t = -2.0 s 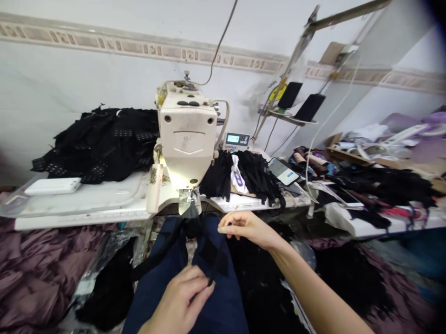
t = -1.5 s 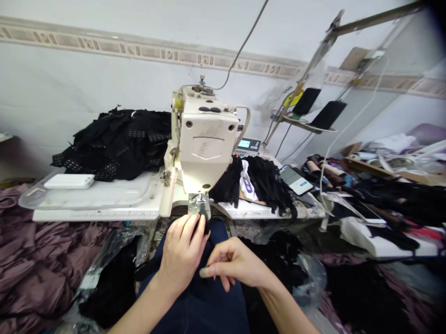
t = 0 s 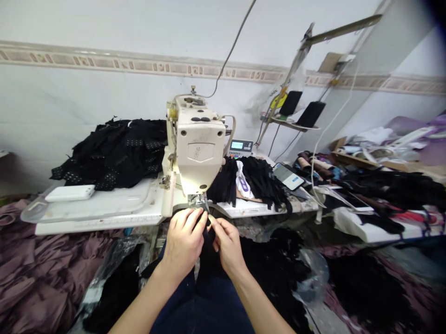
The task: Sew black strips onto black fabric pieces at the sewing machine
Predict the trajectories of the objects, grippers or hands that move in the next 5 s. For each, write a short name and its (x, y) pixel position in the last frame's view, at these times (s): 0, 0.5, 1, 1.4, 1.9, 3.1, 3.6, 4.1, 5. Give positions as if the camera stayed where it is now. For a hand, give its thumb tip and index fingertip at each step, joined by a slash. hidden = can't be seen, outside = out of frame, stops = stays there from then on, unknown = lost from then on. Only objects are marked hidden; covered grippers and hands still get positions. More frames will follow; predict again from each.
black fabric piece: (207, 241) (206, 242) (195, 229) (196, 238) (197, 270) (204, 224) (197, 239) (205, 239) (203, 271)
black strip: (209, 217) (207, 214) (203, 218) (202, 222) (209, 239) (207, 203) (221, 218) (230, 219) hidden
left hand: (197, 227)/(208, 214) (195, 226)/(205, 212) (194, 220)/(188, 228) (194, 226)/(191, 237) (207, 254)/(210, 243) (204, 231)/(207, 213) (168, 267)/(168, 268) (161, 245)/(162, 243) (201, 255)/(195, 244)
right hand: (211, 218)/(209, 232) (210, 216)/(210, 229) (202, 230)/(208, 240) (199, 235)/(213, 241) (209, 230)/(211, 228) (201, 190)/(202, 191) (213, 239)/(218, 238) (238, 245)/(241, 246) (194, 270)/(193, 249)

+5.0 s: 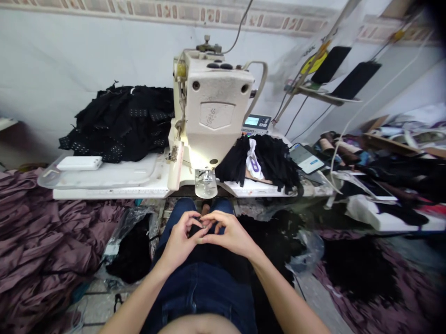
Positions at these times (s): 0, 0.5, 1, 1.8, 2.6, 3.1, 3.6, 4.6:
black fabric piece: (208, 243) (212, 248) (210, 219) (215, 231) (220, 209) (220, 209) (220, 209) (216, 218)
black strip: hidden hidden hidden hidden hidden (235, 153) (247, 159) (229, 238)
left hand: (206, 229)/(200, 218) (209, 235)/(206, 226) (203, 213)/(213, 197) (214, 211)/(216, 193) (196, 222)/(208, 214) unknown
right hand: (199, 241)/(198, 223) (206, 225)/(205, 228) (212, 184)/(215, 188) (220, 221)/(217, 232) (238, 174)/(235, 175) (234, 140)/(237, 144) (250, 141)/(252, 150) (223, 235)/(226, 237)

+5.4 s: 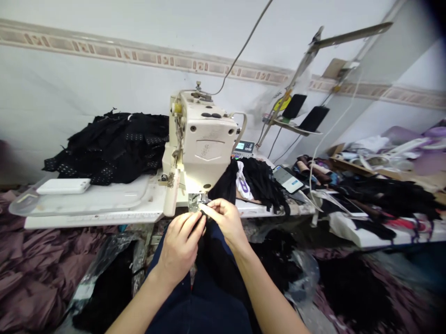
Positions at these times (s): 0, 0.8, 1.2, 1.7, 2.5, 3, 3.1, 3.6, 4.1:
black fabric piece: (212, 241) (213, 242) (211, 245) (212, 246) (205, 238) (206, 244) (210, 250) (205, 256) (215, 244)
black strip: (207, 204) (209, 213) (208, 216) (209, 212) (211, 216) (213, 222) (221, 221) (238, 200) (214, 193)
left hand: (194, 231)/(208, 218) (199, 227)/(207, 213) (195, 232)/(206, 216) (197, 229)/(208, 213) (193, 227)/(190, 218) (199, 227)/(195, 237) (200, 236)/(198, 233) (199, 226)/(201, 231) (206, 232)/(207, 216)
right hand: (203, 205)/(207, 209) (214, 217)/(213, 225) (214, 226)/(212, 233) (214, 218)/(213, 226) (217, 224)/(219, 233) (207, 228)/(211, 221) (213, 223)/(214, 217) (205, 204)/(205, 206) (204, 193)/(203, 192)

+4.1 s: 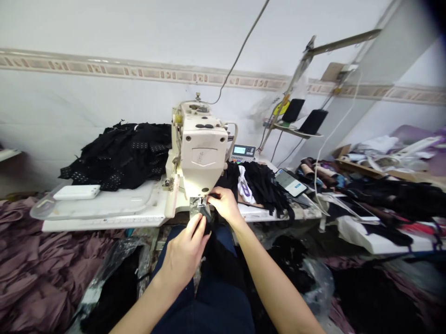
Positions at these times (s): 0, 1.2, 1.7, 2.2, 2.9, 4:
black fabric piece: (215, 246) (208, 233) (215, 264) (223, 273) (202, 254) (211, 248)
black strip: (215, 197) (238, 222) (260, 262) hidden hidden hidden
left hand: (205, 234)/(207, 218) (156, 237)/(157, 231) (194, 253)/(194, 247) (209, 269)/(219, 268) (195, 239)/(201, 229) (206, 238)/(210, 223)
right hand: (205, 196)/(204, 196) (262, 238)/(259, 241) (270, 260)/(271, 266) (220, 250)/(219, 258) (204, 213)/(205, 216) (214, 223)/(209, 214)

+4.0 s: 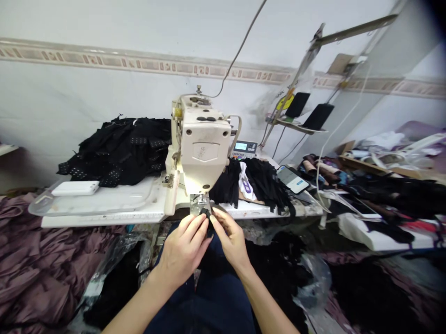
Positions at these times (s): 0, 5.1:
left hand: (207, 235)/(211, 221) (122, 133)/(119, 133)

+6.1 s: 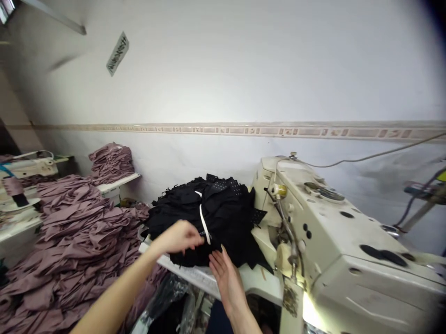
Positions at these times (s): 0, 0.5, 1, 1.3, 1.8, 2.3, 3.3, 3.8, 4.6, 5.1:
bundle of black fabric pieces with white tie: (203, 225) (206, 226) (203, 231) (203, 235) (208, 233) (208, 237) (201, 240) (203, 234) (211, 242) (211, 242)
left hand: (205, 238)/(204, 238) (212, 202)/(206, 197) (201, 209)/(201, 197) (198, 213)/(194, 210) (250, 257)/(244, 238) (266, 296)/(266, 290) (269, 268)/(273, 243) (216, 217)/(220, 210) (348, 191)/(331, 198) (341, 139)/(311, 144)
right hand: (226, 252)/(217, 251) (219, 246)/(209, 247) (225, 246)/(212, 247) (227, 252)/(214, 254) (218, 255)/(214, 255) (216, 245)/(209, 242) (224, 276)/(213, 279) unknown

